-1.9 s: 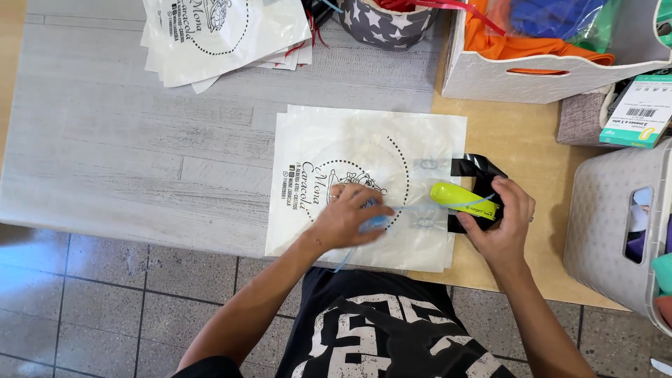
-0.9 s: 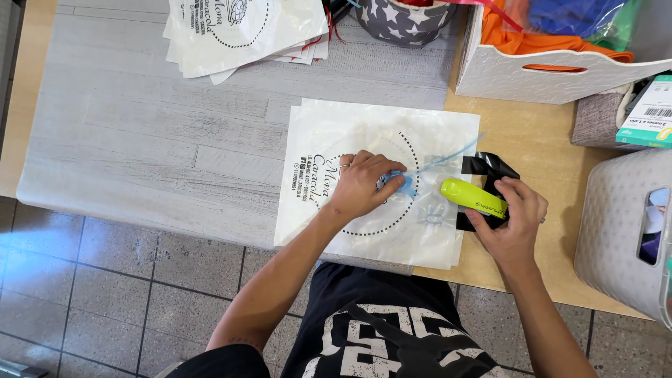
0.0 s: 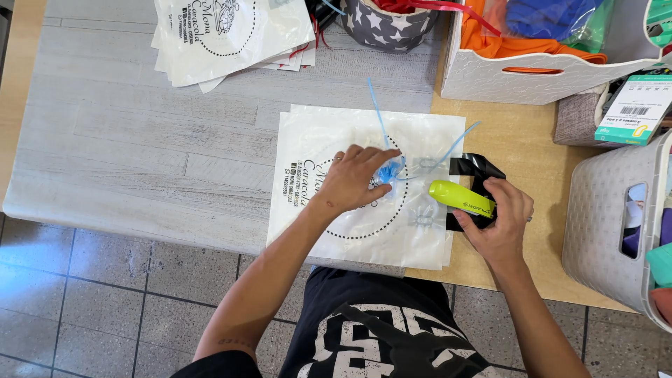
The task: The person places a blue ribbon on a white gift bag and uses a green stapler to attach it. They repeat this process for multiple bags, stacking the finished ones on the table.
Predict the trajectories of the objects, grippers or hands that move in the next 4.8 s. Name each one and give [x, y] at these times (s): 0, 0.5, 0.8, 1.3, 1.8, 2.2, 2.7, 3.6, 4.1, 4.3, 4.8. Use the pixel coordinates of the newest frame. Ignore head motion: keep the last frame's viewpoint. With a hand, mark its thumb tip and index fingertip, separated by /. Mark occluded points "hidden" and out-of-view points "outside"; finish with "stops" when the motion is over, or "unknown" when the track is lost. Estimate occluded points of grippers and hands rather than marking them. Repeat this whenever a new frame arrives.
blue ribbon bow: [388, 171] [299, 142] [389, 183] [421, 190] [421, 188] [424, 182] [418, 195] [425, 191] stops
left hand: [385, 184]/[394, 155] [316, 152]/[313, 132] [396, 194]/[402, 169] [429, 205]/[427, 179] [407, 192]/[427, 175] [421, 197]/[419, 175] [424, 201]/[423, 184] [423, 198]/[432, 177] [422, 194]/[424, 178] [423, 197]/[427, 178] [418, 196]/[424, 181]
right hand: [453, 211]/[485, 184] [453, 211]/[483, 184] [453, 210]/[480, 186] [461, 208]/[475, 190] [467, 205]/[484, 188] [469, 204]/[488, 189] [466, 205]/[485, 189] [465, 209]/[483, 194] [463, 213]/[479, 197] [463, 211]/[478, 193] [462, 206]/[475, 188]

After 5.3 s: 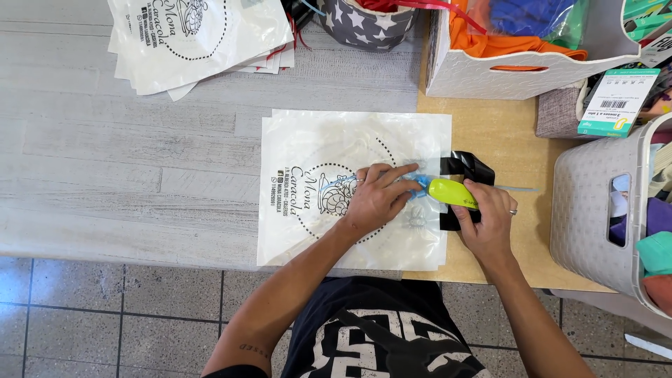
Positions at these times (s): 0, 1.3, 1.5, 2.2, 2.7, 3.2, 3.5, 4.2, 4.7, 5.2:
left hand: [410, 191]/[416, 189] [421, 193]/[425, 182] [422, 194]/[426, 182] [422, 196]/[430, 180] [423, 195]/[431, 178] [425, 196]/[430, 178] [422, 195]/[428, 176] [412, 186]/[419, 170] [415, 190]/[419, 169] [412, 189]/[417, 180]
right hand: [453, 205]/[465, 186] [451, 207]/[463, 186] [445, 210]/[463, 187] [437, 205]/[446, 181] [437, 204]/[439, 182] [448, 201]/[451, 173] [470, 186]/[469, 182] [457, 187]/[452, 184] [444, 181]/[444, 178] [429, 155]/[425, 153]

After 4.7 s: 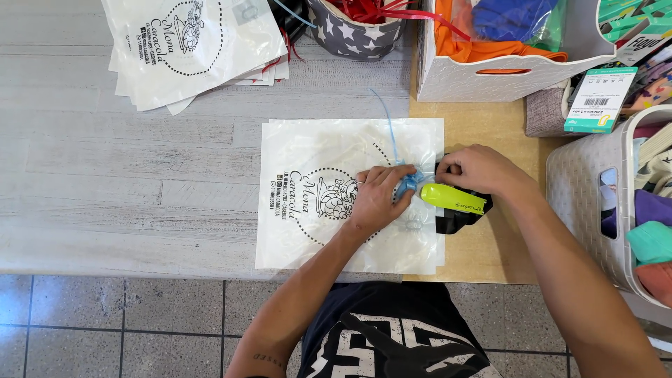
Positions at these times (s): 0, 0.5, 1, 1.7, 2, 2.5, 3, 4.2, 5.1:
left hand: [411, 191]/[414, 171] [408, 190]/[413, 182] [404, 188]/[403, 196] [406, 190]/[404, 195] [411, 192]/[413, 190] [416, 194]/[422, 179] [416, 196]/[419, 182] [417, 194]/[418, 187] [417, 196]/[427, 178]
right hand: [440, 181]/[440, 179] [423, 157]/[420, 155] [407, 154]/[399, 154] [427, 160]/[418, 152] [441, 215]/[440, 183] [441, 204]/[440, 182] [440, 203]/[439, 182] [438, 206]/[438, 184] [439, 211]/[436, 190]

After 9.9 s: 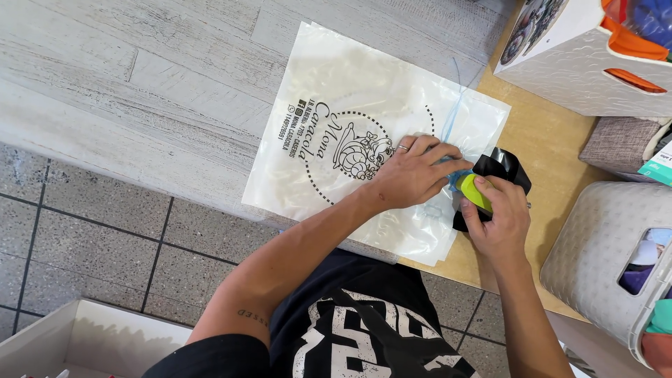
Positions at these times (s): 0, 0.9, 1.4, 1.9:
right hand: [465, 198]/[474, 180] [466, 193]/[470, 181] [466, 186]/[470, 182] [468, 181]/[476, 176]

